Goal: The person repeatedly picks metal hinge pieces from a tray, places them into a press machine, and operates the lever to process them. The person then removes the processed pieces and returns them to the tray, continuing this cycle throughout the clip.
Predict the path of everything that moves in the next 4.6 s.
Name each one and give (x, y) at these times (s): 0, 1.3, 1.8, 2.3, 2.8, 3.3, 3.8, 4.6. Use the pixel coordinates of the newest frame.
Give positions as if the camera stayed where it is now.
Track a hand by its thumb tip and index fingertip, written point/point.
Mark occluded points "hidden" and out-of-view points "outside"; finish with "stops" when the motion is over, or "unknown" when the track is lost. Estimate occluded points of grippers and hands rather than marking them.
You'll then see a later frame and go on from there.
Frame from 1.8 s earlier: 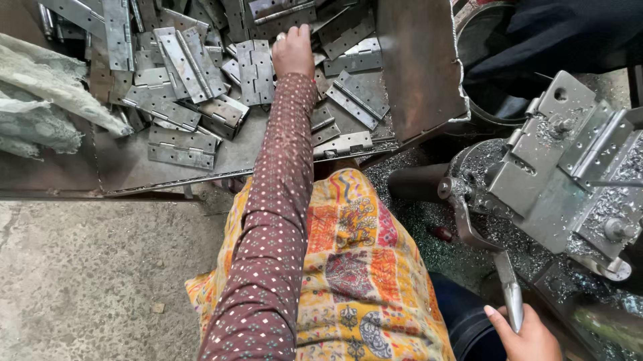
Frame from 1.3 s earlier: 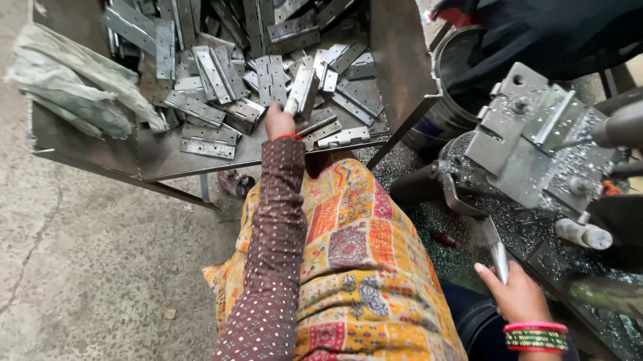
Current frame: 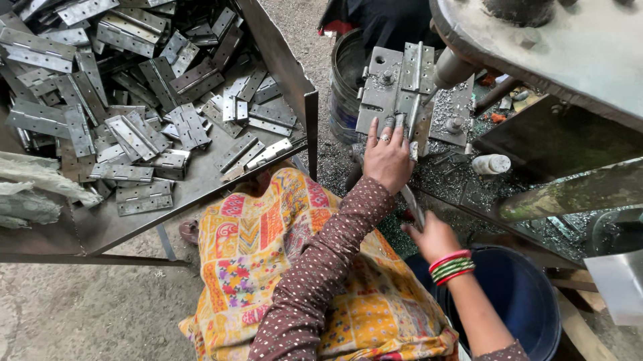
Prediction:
steel press lever: (411, 202) (408, 212) (403, 216) (405, 212) (418, 200) (421, 202) (416, 193) (421, 206)
steel butt hinge: (414, 118) (416, 107) (416, 96) (420, 80) (417, 130) (435, 111) (395, 111) (418, 144)
left hand: (407, 152)/(401, 138) (401, 140)/(401, 131) (410, 128)/(407, 122) (409, 110)/(408, 106) (411, 167)/(407, 155) (448, 130)/(444, 125) (396, 127)/(375, 110) (415, 176)/(405, 149)
right hand: (403, 224)/(419, 220) (397, 239)/(414, 235) (396, 237)/(412, 237) (399, 234)/(417, 230) (425, 204)/(441, 194) (433, 201)/(450, 191) (427, 203)/(441, 193) (406, 224)/(429, 215)

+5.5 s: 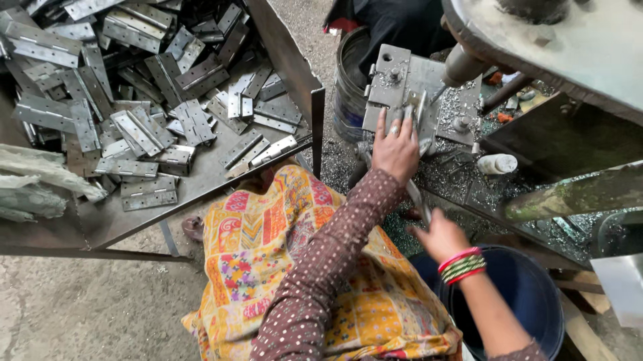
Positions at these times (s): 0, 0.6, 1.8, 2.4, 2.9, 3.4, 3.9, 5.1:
steel press lever: (418, 201) (421, 195) (417, 193) (434, 196) (422, 190) (417, 190) (416, 191) (417, 197)
steel butt hinge: (419, 113) (422, 96) (419, 74) (419, 74) (419, 74) (419, 74) (423, 63) hidden
steel butt hinge: (239, 103) (239, 103) (239, 103) (249, 97) (232, 86) (388, 135) (416, 113) (423, 87)
left hand: (411, 135)/(408, 121) (411, 126)/(413, 113) (351, 105)/(352, 88) (250, 113)/(253, 102) (227, 89)/(228, 78) (386, 165)/(388, 158) (400, 144)/(400, 127) (414, 123)/(413, 116)
right hand: (409, 226)/(434, 219) (412, 221)/(434, 215) (412, 218)/(433, 222) (429, 223)/(445, 226) (415, 215)/(430, 220) (410, 214)/(435, 215) (409, 215)/(427, 213) (408, 223)/(430, 216)

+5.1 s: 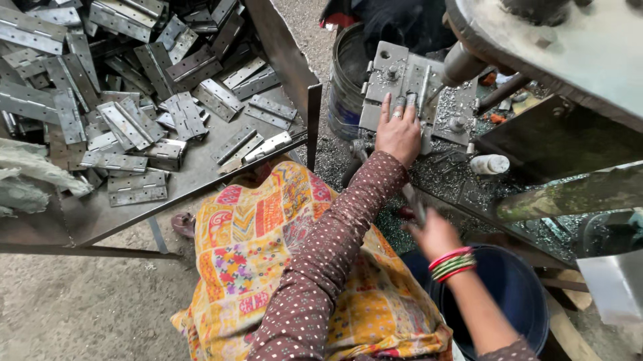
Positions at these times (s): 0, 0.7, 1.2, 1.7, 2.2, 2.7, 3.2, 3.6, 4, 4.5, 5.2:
steel press lever: (413, 201) (409, 208) (401, 213) (415, 196) (421, 205) (412, 188) (404, 209) (414, 192) (406, 202) (405, 203) (411, 204)
steel butt hinge: (423, 90) (424, 78) (418, 79) (416, 118) (449, 126) (414, 115) (416, 120) (417, 103) (417, 105) (422, 82) (415, 78)
left hand: (413, 126)/(412, 119) (410, 110)/(410, 110) (407, 110)/(404, 111) (407, 155)/(402, 146) (445, 142)/(442, 136) (400, 134)/(393, 113) (406, 142)/(404, 124) (407, 128)/(405, 114) (404, 135)/(404, 125) (408, 125)/(409, 116) (390, 117)/(390, 103)
right hand: (403, 226)/(425, 219) (400, 228)/(416, 231) (395, 233)/(412, 231) (425, 201)/(442, 190) (430, 200)/(448, 191) (425, 204)/(438, 195) (397, 230)/(414, 221) (408, 220)/(428, 214) (400, 229)/(421, 222) (396, 230)/(415, 223) (403, 229)/(426, 230)

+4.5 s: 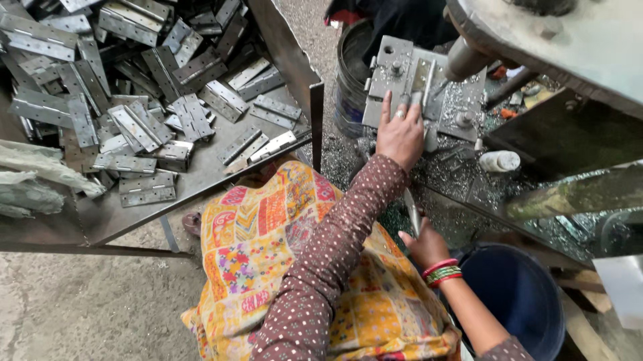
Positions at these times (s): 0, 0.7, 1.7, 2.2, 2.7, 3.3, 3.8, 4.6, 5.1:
steel press lever: (411, 208) (417, 209) (452, 209) (428, 194) (415, 197) (414, 203) (409, 214) (416, 202) (415, 198)
steel butt hinge: (223, 101) (223, 101) (223, 101) (247, 107) (215, 121) (417, 136) (414, 129) (416, 99) (418, 86)
left hand: (413, 129)/(415, 120) (395, 121)/(395, 107) (242, 115)/(227, 93) (265, 111)/(255, 100) (258, 138)/(260, 118) (403, 158)/(404, 141) (401, 152)/(403, 138) (410, 128)/(411, 123) (413, 117)/(412, 114)
right hand: (402, 235)/(422, 228) (410, 234)/(433, 235) (449, 242)/(461, 240) (422, 220)/(437, 223) (411, 221)/(434, 223) (403, 225)/(427, 224) (398, 239)/(419, 233) (407, 228)/(427, 227) (408, 227)/(430, 226)

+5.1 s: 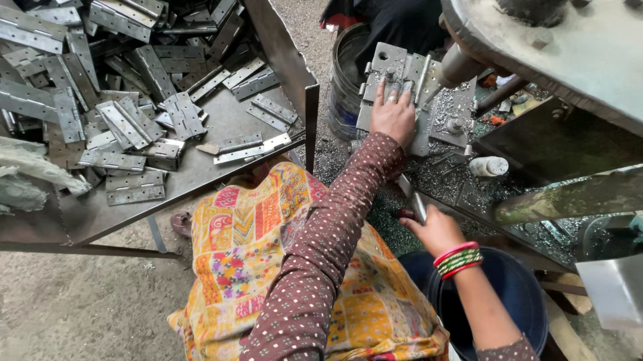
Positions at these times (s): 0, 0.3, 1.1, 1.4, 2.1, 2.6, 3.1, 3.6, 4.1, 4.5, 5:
steel press lever: (411, 196) (403, 208) (416, 214) (410, 200) (404, 218) (404, 212) (413, 201) (414, 201) (415, 199) (415, 194) (410, 193)
steel butt hinge: (421, 80) (424, 72) (433, 131) (405, 123) (417, 126) (417, 102) (422, 92) (424, 81) stops
left hand: (410, 113)/(409, 110) (411, 111)/(410, 110) (449, 141)/(444, 137) (415, 132)/(405, 114) (408, 145)/(405, 129) (407, 126)/(406, 111) (411, 124)/(411, 116) (410, 113)/(409, 110) (347, 128)/(354, 122) (239, 153)/(236, 145) (238, 141)/(238, 141)
right hand: (404, 225)/(425, 223) (391, 232)/(409, 228) (430, 205)/(448, 197) (424, 209)/(438, 202) (395, 236)/(412, 229) (397, 232)/(415, 226) (403, 228)/(423, 222) (409, 229)/(427, 224) (411, 228)/(429, 233) (409, 222)/(422, 228) (403, 221)/(419, 224)

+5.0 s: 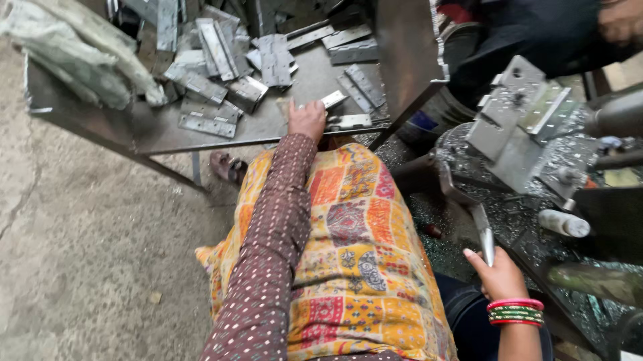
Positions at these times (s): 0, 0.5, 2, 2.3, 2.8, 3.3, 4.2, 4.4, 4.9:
steel press lever: (482, 227) (486, 237) (465, 244) (472, 237) (474, 235) (482, 236) (492, 234) (490, 238) (461, 244)
steel butt hinge: (547, 109) (547, 109) (573, 86) hidden hidden hidden hidden hidden hidden
steel butt hinge: (323, 104) (508, 138) (542, 146) (554, 130) (562, 118) (543, 146) (532, 154) (537, 178) (544, 163)
left hand: (319, 108)/(318, 108) (494, 178)/(508, 142) (505, 172)/(506, 162) (523, 159)/(519, 149) (523, 148)/(518, 144) (506, 176)/(505, 168) (518, 171)/(511, 150) (516, 192)/(508, 166) (511, 180)/(511, 166)
right hand: (465, 252)/(477, 260) (470, 258)/(485, 267) (446, 262)/(467, 264) (455, 259)/(475, 263) (456, 260)/(473, 263) (476, 253)/(492, 253) (500, 256)/(512, 253) (497, 255)/(510, 252) (441, 263)/(463, 260)

